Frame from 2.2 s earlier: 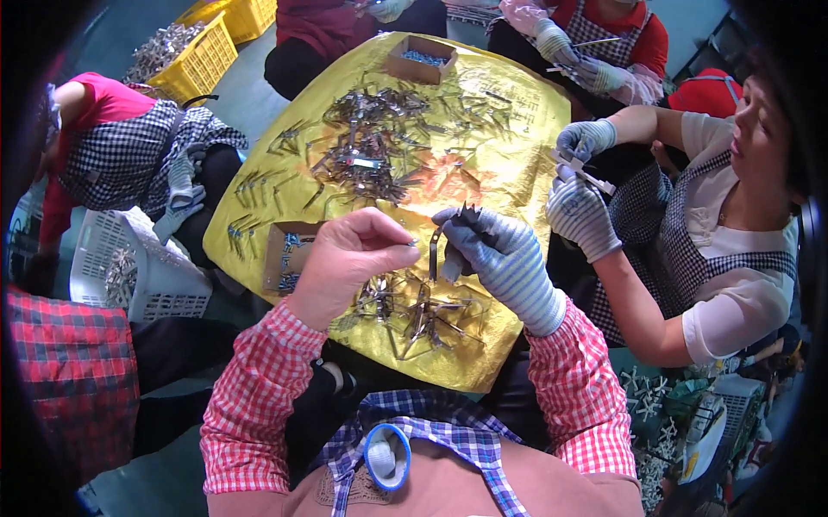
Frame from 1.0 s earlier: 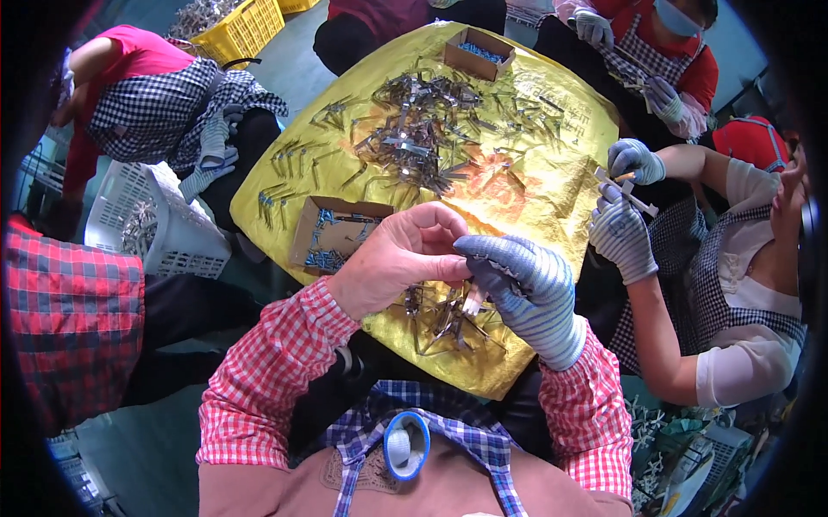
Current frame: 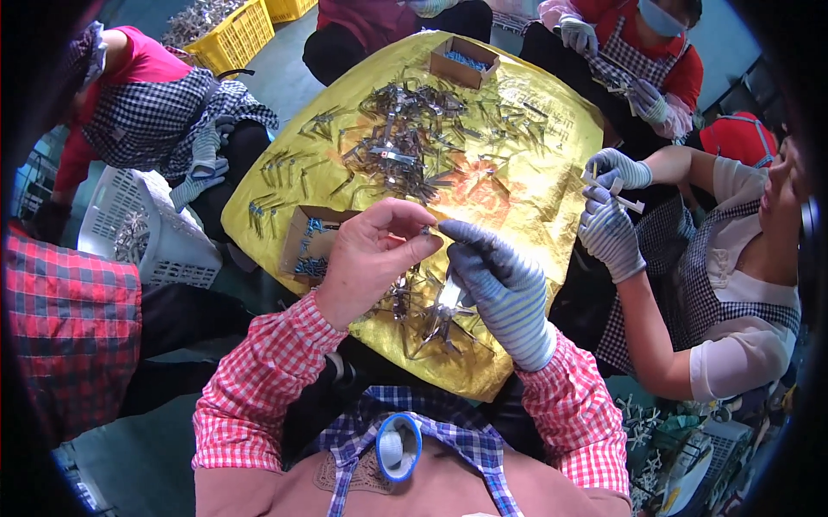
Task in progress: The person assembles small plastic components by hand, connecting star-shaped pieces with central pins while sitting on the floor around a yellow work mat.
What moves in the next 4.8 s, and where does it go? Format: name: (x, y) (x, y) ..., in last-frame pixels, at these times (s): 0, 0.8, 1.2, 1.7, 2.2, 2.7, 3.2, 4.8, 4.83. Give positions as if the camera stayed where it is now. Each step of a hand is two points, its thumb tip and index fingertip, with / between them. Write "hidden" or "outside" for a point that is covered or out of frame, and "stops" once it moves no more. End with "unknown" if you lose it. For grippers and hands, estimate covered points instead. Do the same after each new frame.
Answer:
bent metal strip: (437, 235) (435, 246) (440, 241) (411, 206) (385, 176) (364, 151) (382, 55) hidden hidden
left hand: (434, 242)/(431, 218) (432, 256)/(436, 243) (428, 246)/(432, 233) (418, 246)/(424, 227) (420, 248)/(428, 232) (360, 125)/(363, 121) (373, 57)/(375, 55) (351, 240)/(346, 233) (352, 240)/(347, 233)
right hand: (459, 263)/(446, 230) (450, 246)/(442, 229) (452, 246)/(446, 228) (438, 266)/(436, 231) (442, 262)/(436, 229) (456, 241)/(442, 217) (448, 233)/(434, 223) (437, 236)/(433, 241) (436, 237)/(432, 242)

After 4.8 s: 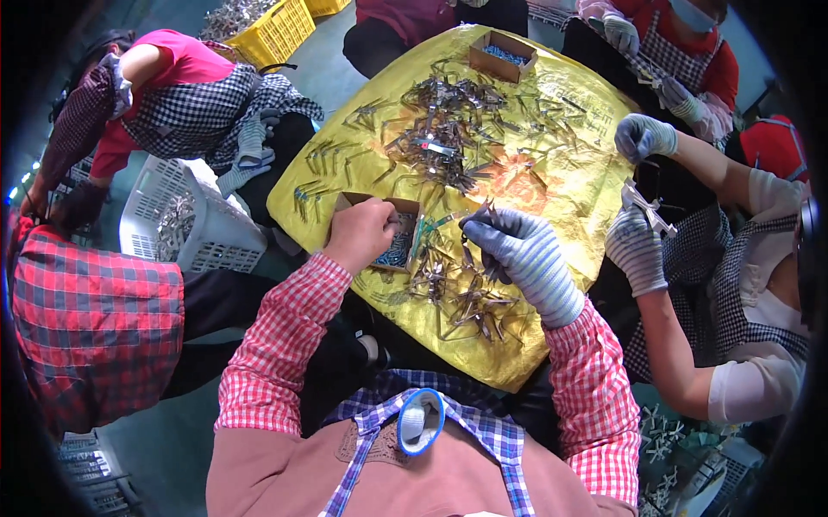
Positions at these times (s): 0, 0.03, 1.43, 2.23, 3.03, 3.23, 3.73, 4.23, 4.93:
bent metal strip: (466, 248) (466, 248) (450, 263) (446, 264) hidden hidden hidden hidden hidden
bent metal strip: hidden hidden hidden hidden hidden hidden (482, 257) (466, 249) (465, 246)
left hand: (394, 227)/(389, 220) (394, 226)/(390, 220) (440, 254)/(445, 246) (450, 248)/(454, 227) (400, 65)/(402, 64) (401, 71)/(401, 68) (392, 161)/(392, 157) (392, 230)/(387, 224) (379, 225)/(374, 221)
right hand: (472, 227)/(468, 232) (471, 228)/(467, 232) (462, 242)/(456, 233) (452, 261)/(450, 230) (483, 227)/(466, 217) (489, 227)/(471, 227) (486, 228)/(474, 225) (472, 224)/(464, 226) (482, 226)/(473, 229)

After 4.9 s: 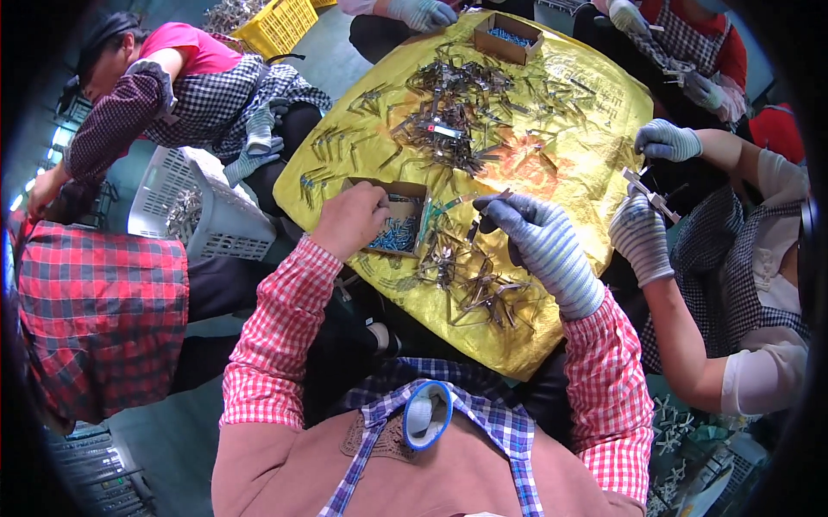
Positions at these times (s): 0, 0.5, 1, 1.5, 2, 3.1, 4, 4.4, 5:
bent metal strip: (474, 229) (478, 232) (469, 240) (459, 249) (450, 257) (450, 255) (393, 61) hidden hidden
left hand: (385, 211)/(380, 207) (385, 223)/(382, 216) (396, 221)/(401, 218) (414, 221)/(422, 210) (440, 248)/(442, 237) (443, 246)/(442, 234) (398, 48)/(397, 45) (399, 63)/(398, 59) (393, 196)/(393, 191)
right hand: (490, 208)/(482, 212) (490, 210)/(492, 213) (494, 218)/(496, 218) (467, 222)/(467, 222) (462, 236)/(464, 229) (454, 247)/(459, 233) (488, 203)/(467, 204) (495, 218)/(486, 210) (504, 224)/(497, 207)

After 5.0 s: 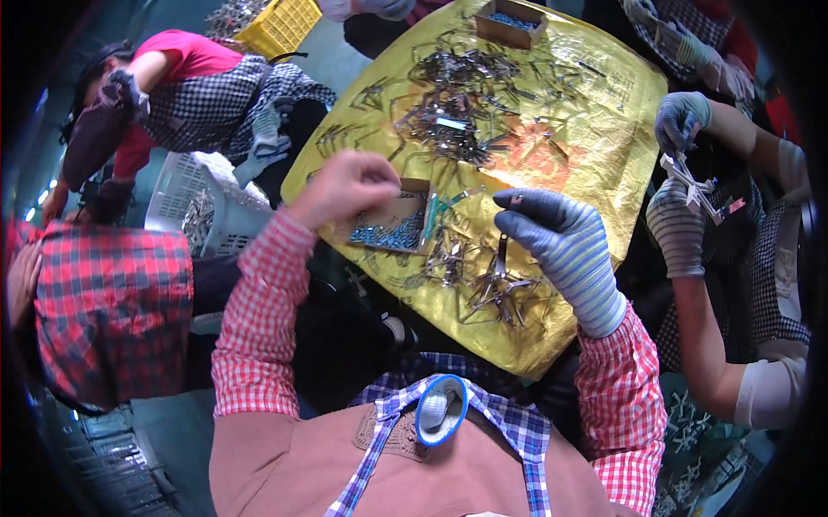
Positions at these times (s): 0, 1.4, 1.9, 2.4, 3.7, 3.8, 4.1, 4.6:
bent metal strip: (502, 248) (458, 251) (452, 247) hidden (412, 140) (404, 115) hidden hidden
left hand: (394, 193)/(394, 188) (442, 247)/(447, 233) (445, 247)/(446, 235) (451, 243)/(450, 231) (424, 121)/(423, 112) (408, 87)/(406, 80) (382, 51)/(379, 51) (382, 51)/(372, 45)
right hand: (506, 219)/(499, 200) (464, 224)/(463, 216) (463, 228)/(463, 216) (458, 246)/(458, 226) (484, 211)/(503, 149) (486, 206)/(504, 153) (484, 213)/(495, 184) (527, 201)/(528, 186)

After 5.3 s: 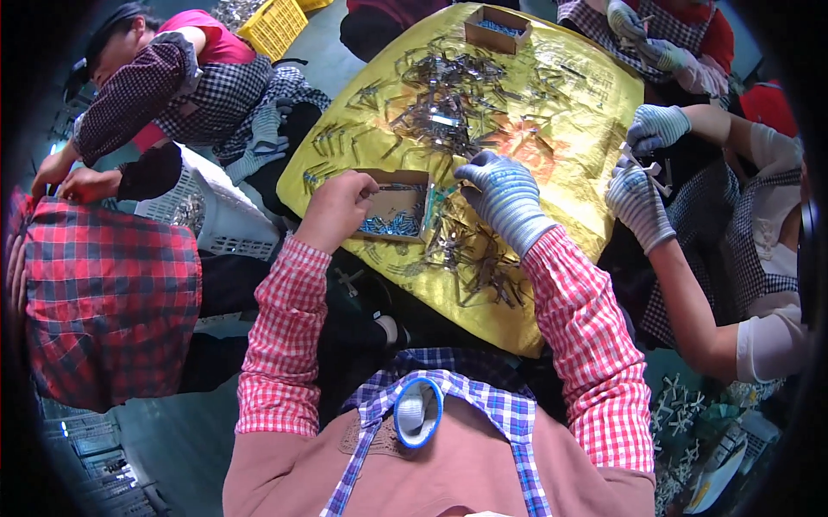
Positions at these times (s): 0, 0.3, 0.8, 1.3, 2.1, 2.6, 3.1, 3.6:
bent metal strip: (452, 190) (458, 178) hidden hidden (471, 184) (443, 191) (445, 188) (438, 189)
left hand: (367, 202)/(370, 189) (386, 208)/(391, 200) (386, 206)/(384, 188) (373, 193)/(377, 177) (422, 203)/(423, 192) (427, 192)/(427, 182) (423, 189)/(423, 178) (418, 182)/(422, 170)
right hand: (470, 190)/(460, 175) (475, 172)/(473, 161) (446, 159)/(443, 158) (455, 162)/(459, 170) (475, 202)/(472, 191) (450, 208)/(448, 202) (452, 206)/(453, 201) (443, 215)/(447, 198)

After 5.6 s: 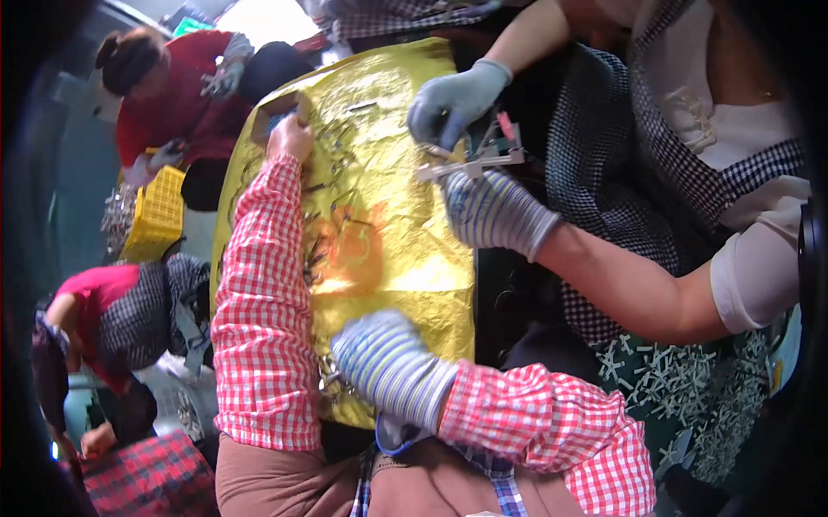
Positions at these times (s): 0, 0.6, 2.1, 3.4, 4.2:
small blue screw: hidden hidden (296, 367) (302, 351) hidden
left hand: (307, 125)/(303, 123) (282, 359)/(278, 352) (283, 367)/(284, 358) (306, 358)/(302, 344) (308, 355)/(307, 342)
right hand: (360, 359)/(361, 353) (357, 309)/(377, 298) (306, 345)/(313, 336) (303, 359)/(304, 347) (311, 366)/(311, 353)

